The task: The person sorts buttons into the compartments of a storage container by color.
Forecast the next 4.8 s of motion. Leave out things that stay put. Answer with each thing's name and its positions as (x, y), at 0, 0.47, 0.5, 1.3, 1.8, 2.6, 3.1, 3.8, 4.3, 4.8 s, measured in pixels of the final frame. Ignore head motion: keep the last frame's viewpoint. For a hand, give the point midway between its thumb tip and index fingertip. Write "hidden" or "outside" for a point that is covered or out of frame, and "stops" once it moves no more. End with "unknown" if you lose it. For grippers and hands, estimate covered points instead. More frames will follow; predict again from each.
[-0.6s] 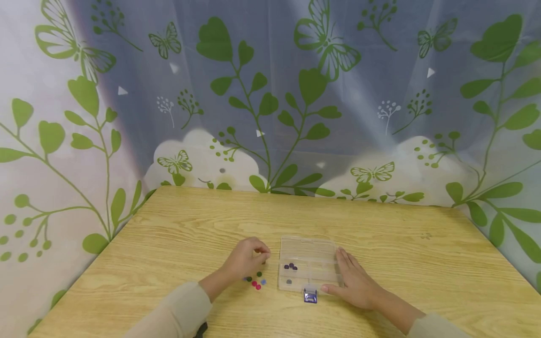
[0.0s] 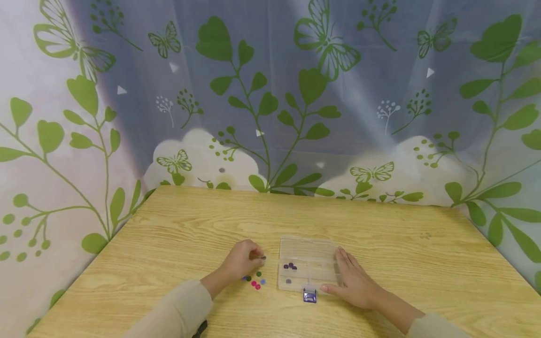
gray button: (259, 262) (259, 262) (259, 262) (259, 262) (259, 262) (266, 261) (272, 262) (278, 266) (285, 269) (293, 274)
left hand: (265, 256) (264, 257) (264, 257) (261, 257) (260, 256) (265, 256) (270, 257) (277, 260) (284, 262) (291, 268)

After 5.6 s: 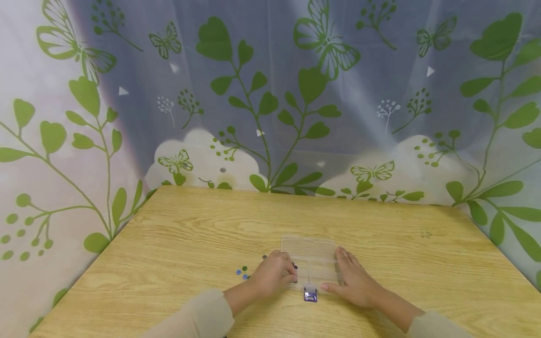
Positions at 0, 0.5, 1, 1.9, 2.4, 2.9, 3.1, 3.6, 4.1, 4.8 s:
left hand: (295, 274) (290, 263) (279, 250) (269, 247) (266, 251) stops

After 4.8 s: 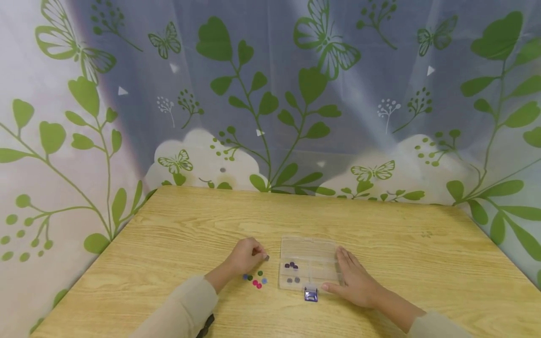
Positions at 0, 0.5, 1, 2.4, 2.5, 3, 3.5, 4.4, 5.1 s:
gray button: (266, 257) (272, 261) (276, 262) (286, 274) (286, 274) (284, 280) stops
left hand: (266, 253) (269, 256) (273, 256) (283, 267) (283, 269) (284, 268) (281, 262) (269, 260) (263, 267)

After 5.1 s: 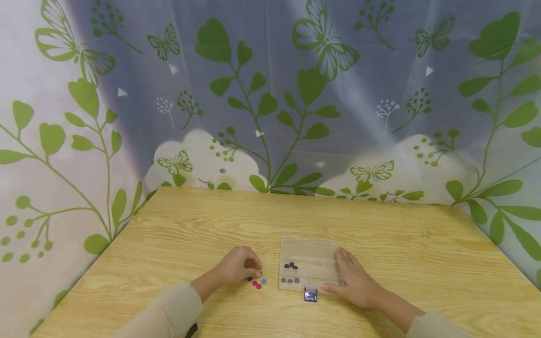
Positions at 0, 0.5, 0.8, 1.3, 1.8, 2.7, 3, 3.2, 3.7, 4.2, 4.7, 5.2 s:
dark green button: (260, 273) (260, 274) (260, 273) (269, 267) (278, 265) (286, 261) (292, 258) (298, 257) (307, 259) (314, 261) (318, 265) (314, 268)
left hand: (262, 267) (261, 268) (261, 268) (268, 264) (276, 262) (282, 258) (290, 254) (295, 254) (303, 255) (309, 257) (312, 260) (313, 261)

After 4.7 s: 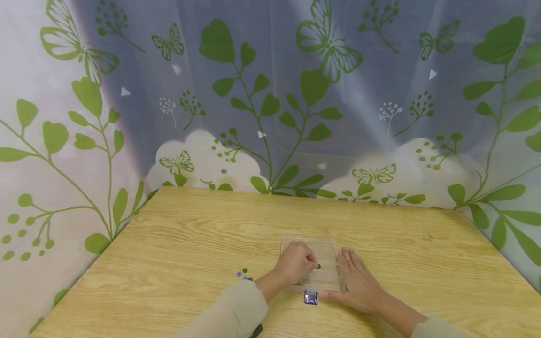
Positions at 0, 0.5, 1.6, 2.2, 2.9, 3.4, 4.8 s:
left hand: (313, 262) (314, 263) (297, 255) (285, 254) (272, 260) (264, 264) (254, 276)

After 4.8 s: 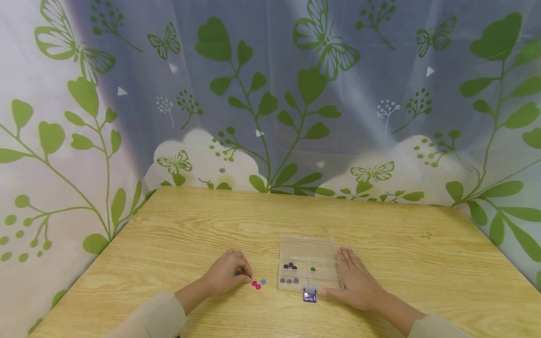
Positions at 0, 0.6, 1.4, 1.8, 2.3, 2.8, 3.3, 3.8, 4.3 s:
dark green button: (250, 277) (251, 276) (256, 271) (261, 270) (269, 268) (277, 267) (283, 266) (290, 264) (299, 264)
left hand: (253, 275) (252, 273) (256, 265) (261, 264) (268, 262) (275, 261) (281, 260) (288, 259) (295, 258)

